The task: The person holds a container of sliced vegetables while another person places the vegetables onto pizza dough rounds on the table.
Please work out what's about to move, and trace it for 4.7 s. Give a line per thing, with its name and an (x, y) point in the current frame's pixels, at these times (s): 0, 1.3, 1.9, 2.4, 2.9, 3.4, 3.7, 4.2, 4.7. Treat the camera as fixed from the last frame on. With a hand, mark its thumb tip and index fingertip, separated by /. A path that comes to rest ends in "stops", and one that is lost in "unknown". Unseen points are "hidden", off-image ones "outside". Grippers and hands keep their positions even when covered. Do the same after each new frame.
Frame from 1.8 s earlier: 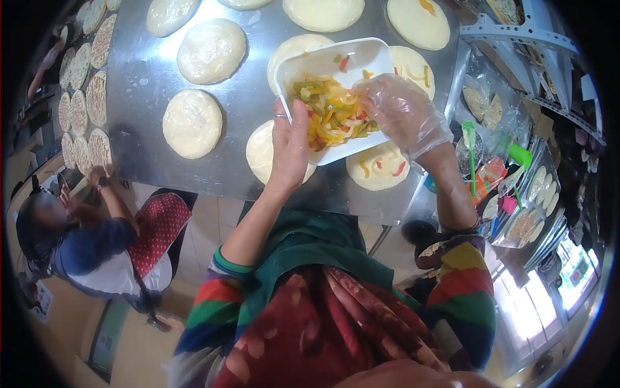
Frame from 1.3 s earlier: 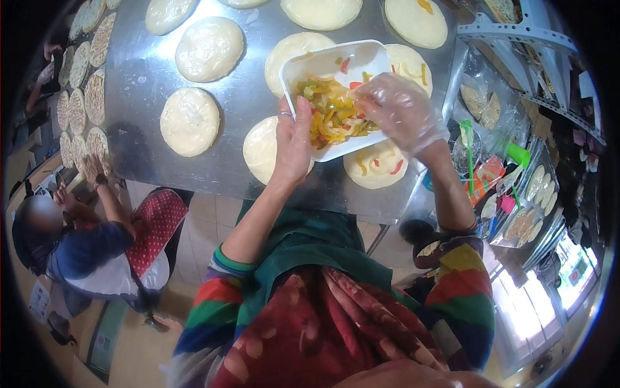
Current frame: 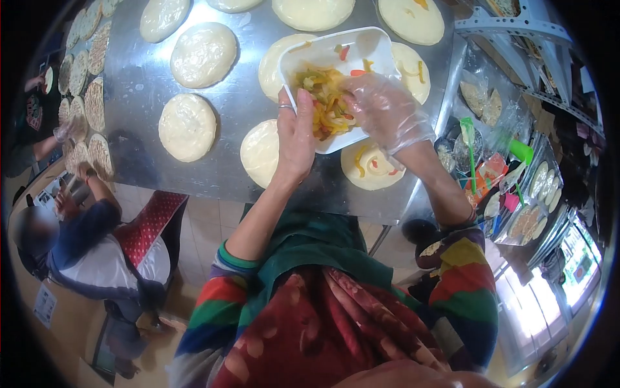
white foam container of sliced vegetables: (337, 89) (337, 71) (331, 74) (326, 74) (339, 83) (353, 93) (330, 81) (324, 80) (331, 76)
green pepper strip: hidden (363, 61) (414, 14) (398, 14) stops
pale onion slice: hidden hidden hidden hidden hidden hidden (431, 26) (420, 16) (417, 14)
left hand: (304, 91)/(308, 79) (301, 69)/(303, 62) (291, 74)/(295, 68) (284, 77)/(294, 72) (306, 83)/(310, 71) (319, 90)/(317, 77) (292, 82)/(295, 74) (284, 82)/(292, 76) (292, 77)/(298, 69)
right hand: (351, 102)/(349, 88) (377, 69)/(366, 63) (424, 19)/(420, 12) (409, 22)/(410, 16) (355, 72)/(349, 60) (352, 75)/(353, 64) (431, 27)/(435, 25) (430, 21)/(434, 21) (409, 57)/(407, 46)

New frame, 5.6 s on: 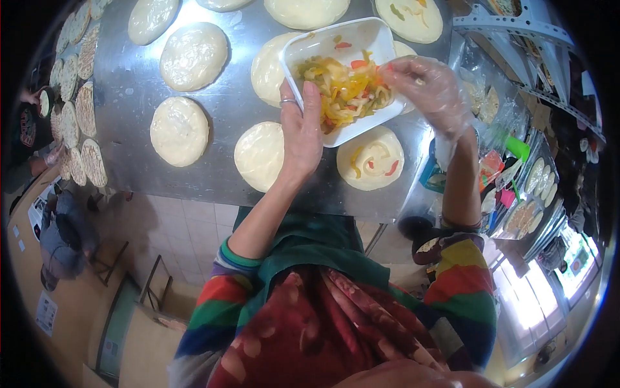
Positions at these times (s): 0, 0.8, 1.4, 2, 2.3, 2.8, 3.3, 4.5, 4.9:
white foam container of sliced vegetables: (342, 81) (312, 87) (286, 123) (210, 191) (184, 197) (183, 213) (186, 221) (174, 213) (177, 219)
red pepper strip: (382, 69) (434, 24) (428, 23) (428, 23) hidden hidden hidden hidden hidden
short red pepper strip: hidden hidden hidden (260, 163) (293, 153) (273, 177) stops
pale onion slice: hidden hidden hidden hidden hidden hidden (204, 227) (224, 189) (230, 190)
left hand: (310, 83)/(299, 65) (269, 98)/(276, 87) (249, 135)/(253, 112) (178, 197)/(190, 178) (156, 208)/(167, 191) (155, 219)/(168, 203) (159, 224)/(173, 206) (148, 219)/(159, 202) (152, 222)/(163, 204)
right hand: (388, 75)/(388, 73) (434, 17)/(442, 23) (323, 123)/(306, 92) (260, 165)/(263, 155) (292, 157)/(297, 150) (210, 248)/(208, 236) (199, 243)/(203, 232) (213, 217)/(214, 203) (189, 236)/(187, 226)

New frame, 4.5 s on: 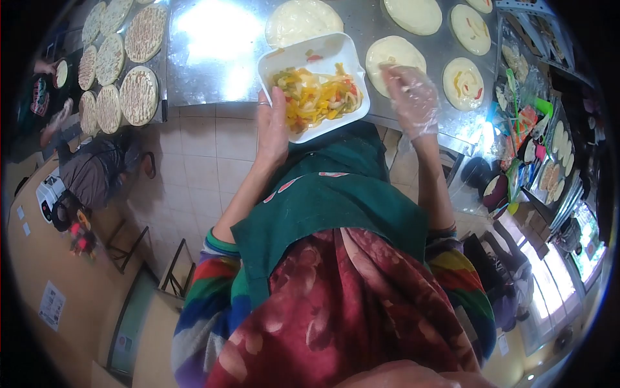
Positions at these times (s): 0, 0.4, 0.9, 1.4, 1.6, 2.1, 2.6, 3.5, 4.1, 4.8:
white foam container of sliced vegetables: (314, 87) (326, 88) (316, 87) (317, 85) (322, 85) (325, 87) (326, 91) (312, 84) (328, 92) (308, 87)
yellow pepper strip: hidden hidden hidden hidden hidden hidden (336, 95) (386, 74) (393, 76) (393, 76)
curved green pepper strip: hidden hidden hidden hidden hidden hidden hidden hidden (318, 73) (400, 49)
left hand: (275, 89)/(283, 82) (290, 86)/(296, 79) (281, 86)/(287, 80) (279, 86)/(285, 79) (288, 84)/(294, 76) (289, 86)/(297, 79) (291, 88)/(299, 83) (271, 87)/(282, 79) (292, 89)/(299, 80) (269, 88)/(277, 83)
right hand: (387, 81)/(381, 72) (343, 106)/(337, 99) (414, 62)/(411, 62) (410, 65)/(410, 60) (365, 91)/(362, 82) (344, 98)/(341, 88) (338, 105)/(338, 95) (385, 77)/(382, 71) (324, 76)/(325, 72) (408, 50)/(408, 49)

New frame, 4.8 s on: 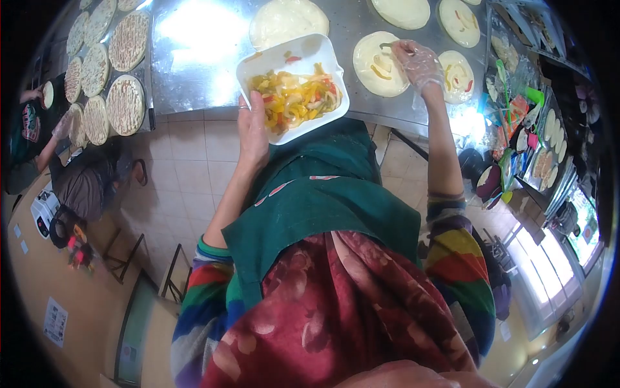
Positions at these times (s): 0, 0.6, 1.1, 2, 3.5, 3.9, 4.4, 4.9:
white foam container of sliced vegetables: (294, 88) (295, 91) (294, 92) (333, 54) (362, 14) (351, 13) (349, 11) (348, 16)
red pepper strip: hidden hidden (305, 81) (354, 51) outside stops
small onion piece: hidden hidden hidden hidden (361, 24) outside outside outside
left hand: (254, 93)/(263, 86) (254, 96)/(264, 86) (256, 97)/(267, 85) (296, 50)/(300, 46) (332, 6)/(329, 5) (322, 6)/(319, 8) (319, 4)/(319, 7) (319, 11)/(318, 13)
right hand: (395, 46)/(396, 44) (351, 67)/(349, 57) (310, 93)/(309, 81) (357, 58)/(354, 55) (372, 23)/(370, 21) outside (392, 1)/outside (390, 10)/(384, 5)

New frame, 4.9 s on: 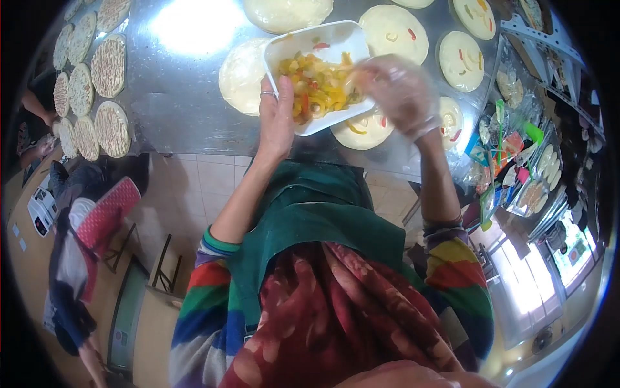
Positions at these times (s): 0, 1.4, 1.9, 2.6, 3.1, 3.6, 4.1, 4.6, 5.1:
white foam container of sliced vegetables: (320, 77) (321, 73) (312, 72) (314, 73) (330, 78) (328, 75) (322, 70) (320, 70) (334, 76)
curved onion slice: (355, 74) (394, 24) stops
yellow pepper piece: hidden (368, 75) (390, 21) (377, 43) stops
green pepper piece: hidden hidden hidden hidden hidden (375, 71) (407, 61) stops
left hand: (283, 77)/(288, 67) (286, 73)/(289, 63) (274, 76)/(277, 66) (273, 77)/(276, 66) (291, 80)/(296, 67) (292, 75)/(295, 65) (283, 73)/(286, 63) (280, 74)/(284, 64) (298, 76)/(300, 64)
right hand: (366, 79)/(362, 67) (375, 71)/(373, 65) (400, 22)/(405, 19) (389, 52)/(391, 46) (342, 87)/(339, 71) (384, 74)/(382, 71) (414, 61)/(413, 57) (429, 57)/(430, 52) (351, 87)/(348, 69)

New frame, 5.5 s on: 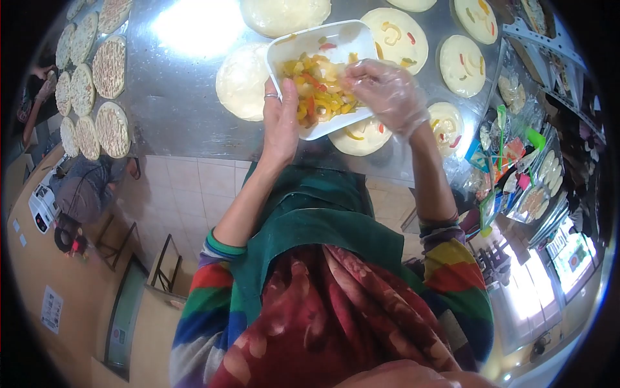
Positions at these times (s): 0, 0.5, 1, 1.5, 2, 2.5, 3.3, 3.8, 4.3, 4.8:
white foam container of sliced vegetables: (324, 79) (307, 44) (299, 31) (327, 30) (326, 35) (324, 35) (309, 45) (325, 45) (319, 50) (317, 65)
long onion strip: (341, 80) outside outside outside stops
left hand: (287, 79)/(293, 68) (263, 50)/(272, 42) (254, 39)/(266, 32) (288, 31)/(295, 27) (283, 35)/(293, 30) (285, 37)/(290, 31) (271, 49)/(277, 45) (285, 47)/(291, 41) (283, 54)/(288, 46) (275, 72)/(281, 63)
right hand: (347, 83)/(349, 76) outside outside (346, 31)/(339, 13) (361, 44)/(353, 21) (332, 69)/(332, 48) (360, 53)/(359, 48) (362, 55)/(358, 39) (346, 57)/(348, 46) (316, 76)/(310, 57)

